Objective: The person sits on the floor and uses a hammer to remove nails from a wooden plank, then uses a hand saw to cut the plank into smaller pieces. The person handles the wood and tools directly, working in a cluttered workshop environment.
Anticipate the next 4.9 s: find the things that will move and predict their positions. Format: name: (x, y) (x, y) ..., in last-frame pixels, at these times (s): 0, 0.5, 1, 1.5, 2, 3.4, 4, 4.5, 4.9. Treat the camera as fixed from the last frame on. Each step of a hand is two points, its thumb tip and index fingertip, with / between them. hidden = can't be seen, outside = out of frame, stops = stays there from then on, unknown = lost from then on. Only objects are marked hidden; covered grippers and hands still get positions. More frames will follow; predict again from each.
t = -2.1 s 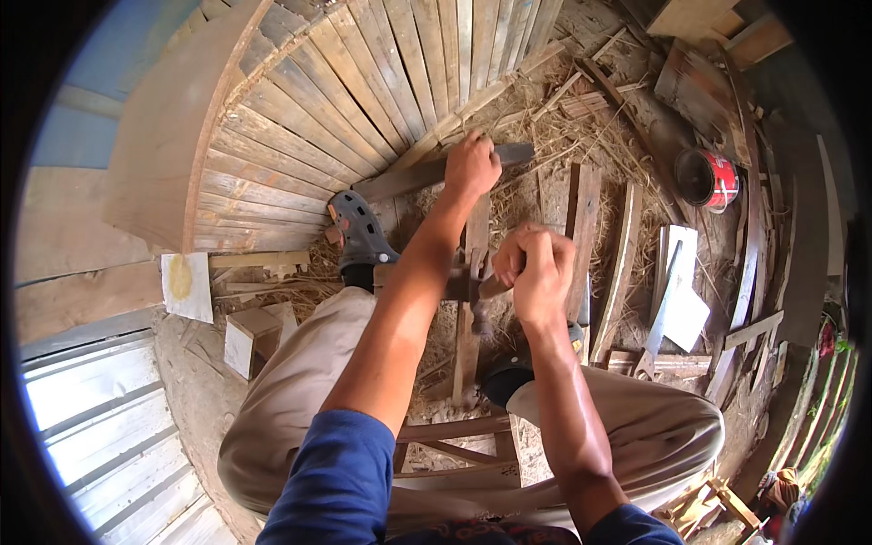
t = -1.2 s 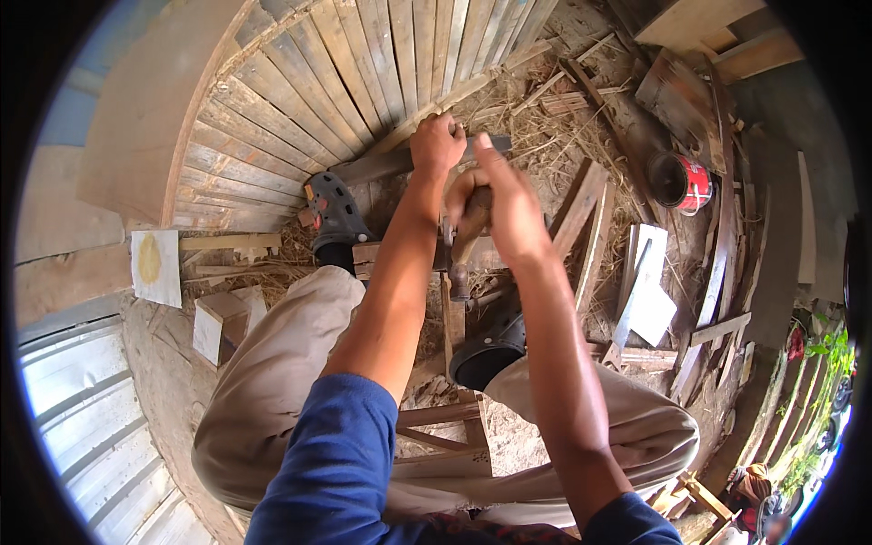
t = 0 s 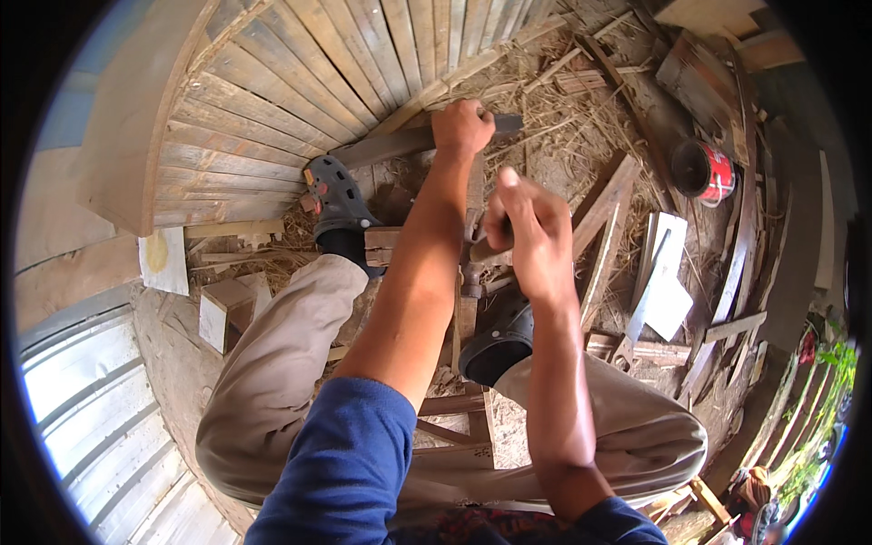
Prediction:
claw hammer with wooden handle: (484, 248) (488, 253) (473, 347) (533, 358) (516, 451) (582, 457) (577, 437) (566, 434) (556, 407)
long dark wooden beam: (469, 259) (464, 251) (461, 240) (466, 249) (466, 249) (452, 239) (458, 240) (450, 256) (443, 264)
short brown wooden plank: (465, 245) (465, 245) (465, 245) (465, 245) (465, 245) (432, 288) (436, 267) (408, 237) (408, 237)
left hand: (488, 117)/(480, 116) (481, 103)/(465, 109) (487, 98)/(463, 101) (495, 207)/(506, 223) (430, 326)/(406, 313) (460, 305)/(454, 295) (473, 271)/(483, 280) (426, 258)/(469, 281) (414, 293)/(430, 307)
right hand: (503, 170)/(497, 223) (479, 201)/(484, 245) (475, 350)/(487, 372) (572, 411)/(577, 403) (493, 435)/(534, 459) (621, 419)/(599, 445) (618, 397)/(598, 429) (619, 384)/(604, 424) (585, 366)/(592, 382)

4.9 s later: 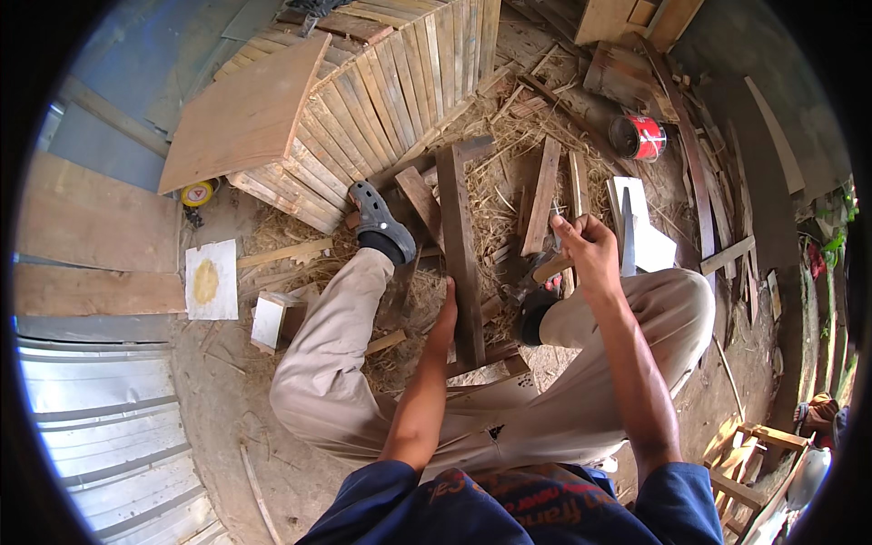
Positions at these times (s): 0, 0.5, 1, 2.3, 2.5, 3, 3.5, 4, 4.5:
claw hammer with wooden handle: (556, 264) (577, 278) (583, 261) (458, 285) (464, 290) (464, 278) (453, 215) (438, 231) (458, 256)
long dark wooden beam: (461, 256) (484, 252) (480, 258) (368, 227) (376, 234) (374, 211) (400, 206) (396, 205) (406, 212)
left hand: (441, 281)/(457, 300) (464, 188)/(446, 193) (491, 203)/(454, 189) (285, 185)/(292, 180) (293, 182)/(316, 170) (305, 149)/(339, 144) (334, 135)/(361, 130) (330, 128)/(352, 126) (355, 135)/(375, 164)
right hand: (556, 216)/(572, 238) (574, 242)/(591, 249) (578, 263)/(590, 264) (453, 277)/(461, 274) (475, 326)/(466, 313) (463, 286)/(490, 292) (435, 252)/(451, 278) (431, 254)/(458, 262) (446, 266)/(447, 254)

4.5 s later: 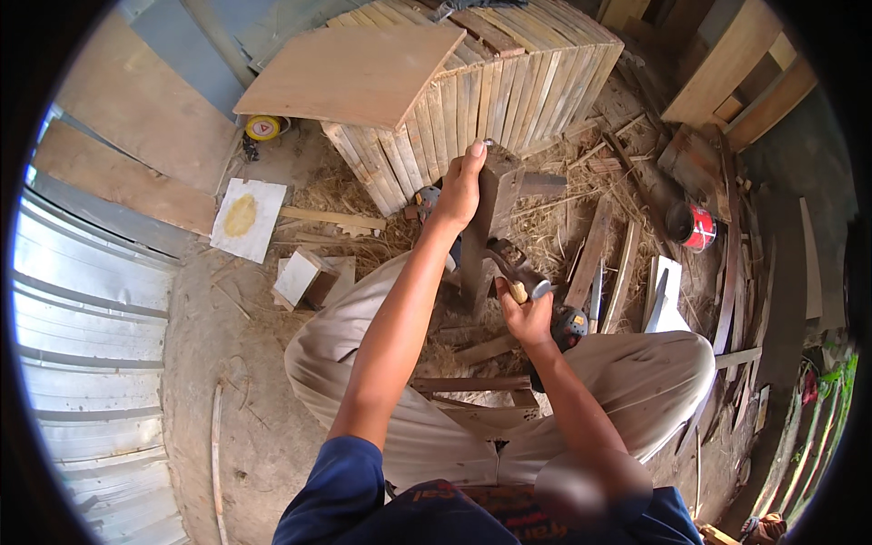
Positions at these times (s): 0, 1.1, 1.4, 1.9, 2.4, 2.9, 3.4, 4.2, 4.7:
claw hammer with wooden handle: (516, 282) (578, 247) (588, 274) (552, 309) (543, 302) (572, 316) (585, 324) (581, 322) (598, 307)
long dark wooden beam: (488, 225) (488, 216) (492, 229) (530, 239) (504, 233) (544, 268) (546, 275) (535, 267) (535, 264)
left hand: (473, 137)/(477, 171) (472, 126)/(489, 153) (485, 136)/(494, 149) (511, 163)/(543, 224) (496, 272)/(488, 260) (525, 286)/(510, 276) (535, 325)/(521, 316) (543, 315)/(521, 320) (466, 261)/(467, 272)
right hand: (503, 287)/(506, 276) (554, 225)/(547, 254) (565, 259)/(562, 281) (544, 297)/(549, 275) (545, 283)/(531, 284) (573, 295)/(574, 285) (601, 302)/(587, 298) (578, 303)/(567, 309) (590, 295)/(587, 299)

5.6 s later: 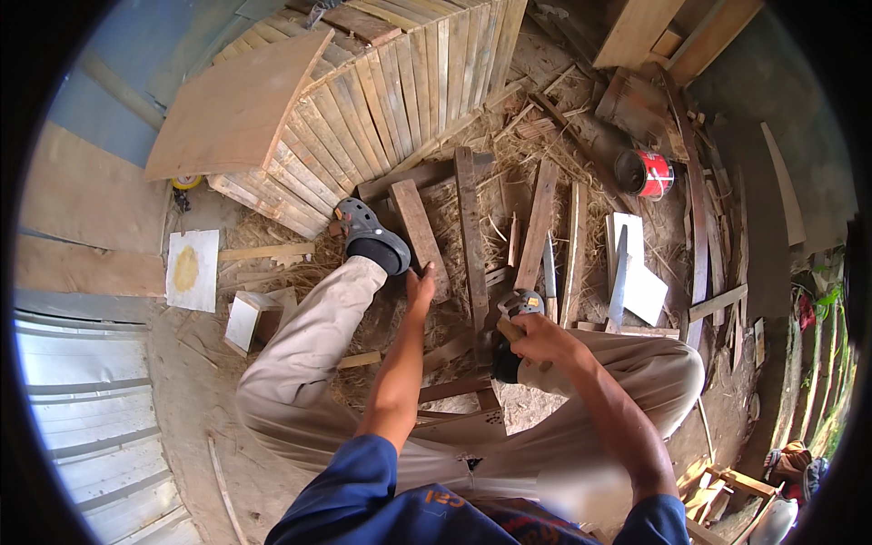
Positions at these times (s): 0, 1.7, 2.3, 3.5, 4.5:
claw hammer with wooden handle: (515, 324) (616, 180) (624, 226) (535, 239) (535, 229)
short brown wooden plank: (420, 238) (422, 322) stops
reddish-brown wooden plank: (537, 225) (544, 219) (498, 228) (453, 240) (465, 246)
left hand: (433, 261)/(409, 263) (534, 264)/(509, 239) (491, 247)/(476, 228) (436, 285)/(414, 254) (443, 280)/(432, 247)
right hand: (515, 347)/(512, 341) (629, 166)/(645, 151) (661, 160)/(672, 165) (545, 191)/(557, 186) (547, 193)/(557, 187)

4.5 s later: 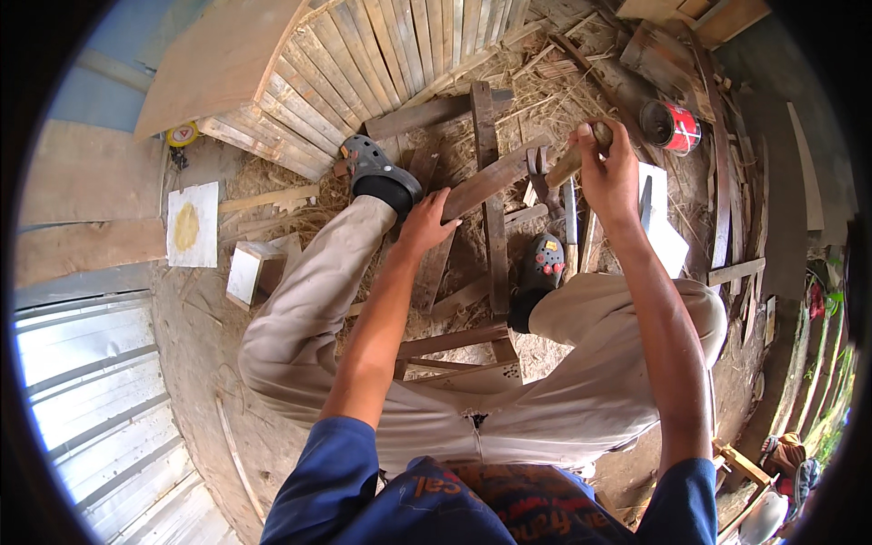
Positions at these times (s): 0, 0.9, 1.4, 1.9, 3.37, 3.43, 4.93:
claw hammer with wooden handle: (564, 166) (563, 171) (546, 154) (496, 150) (496, 137) (495, 136) (498, 110)
reddish-brown wooden plank: (484, 184) (482, 184) (475, 172) (477, 167) (477, 182) (478, 180) (477, 157)
left hand: (458, 221)/(446, 186) (465, 214)/(445, 187) (467, 193)/(463, 158) (466, 190)/(464, 155) (474, 209)/(475, 173) (473, 207)/(474, 171) (477, 181)/(477, 147)
right hand: (579, 128)/(589, 124) (575, 133)/(587, 126) (544, 99)/(556, 104) (469, 72)/(485, 77) (472, 71)/(487, 75) (474, 68)/(489, 72) (471, 61)/(484, 76)

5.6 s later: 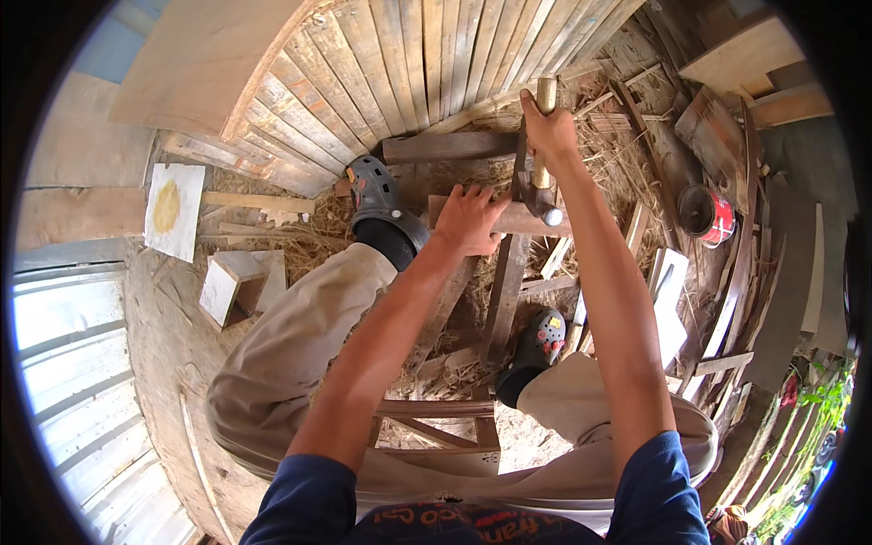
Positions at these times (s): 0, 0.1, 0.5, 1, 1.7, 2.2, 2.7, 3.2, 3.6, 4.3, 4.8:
claw hammer with wooden handle: (542, 166) (543, 160) (551, 158) (535, 186) (531, 182) (530, 197) (536, 203) (542, 215) (556, 279) (588, 330) (536, 435)
long dark wooden beam: (510, 256) (510, 256) (510, 256) (510, 256) (509, 267) (504, 275) (498, 286) (499, 286) (499, 272) (506, 275) (506, 275)
reddish-brown wooden plank: (515, 219) (517, 213) (531, 212) (532, 232) stops
left hand: (494, 235)/(506, 196) (496, 229)/(507, 190) (501, 232)/(514, 189) (498, 194)/(490, 172) (521, 124)/(524, 126) (520, 126)/(525, 121) (528, 135)/(533, 140) (543, 145)/(542, 147) (544, 139)/(541, 140) (511, 232)/(513, 241) (411, 344)/(410, 321)
right hand: (524, 95)/(530, 130) (525, 87)/(527, 122) (542, 93)/(542, 125) (531, 113)/(530, 145) (543, 82)/(520, 112) (544, 98)/(521, 121) (551, 107)/(537, 127) (572, 131)/(548, 157) (592, 253)/(550, 272) (698, 306)/(657, 332) (474, 349)/(494, 399)

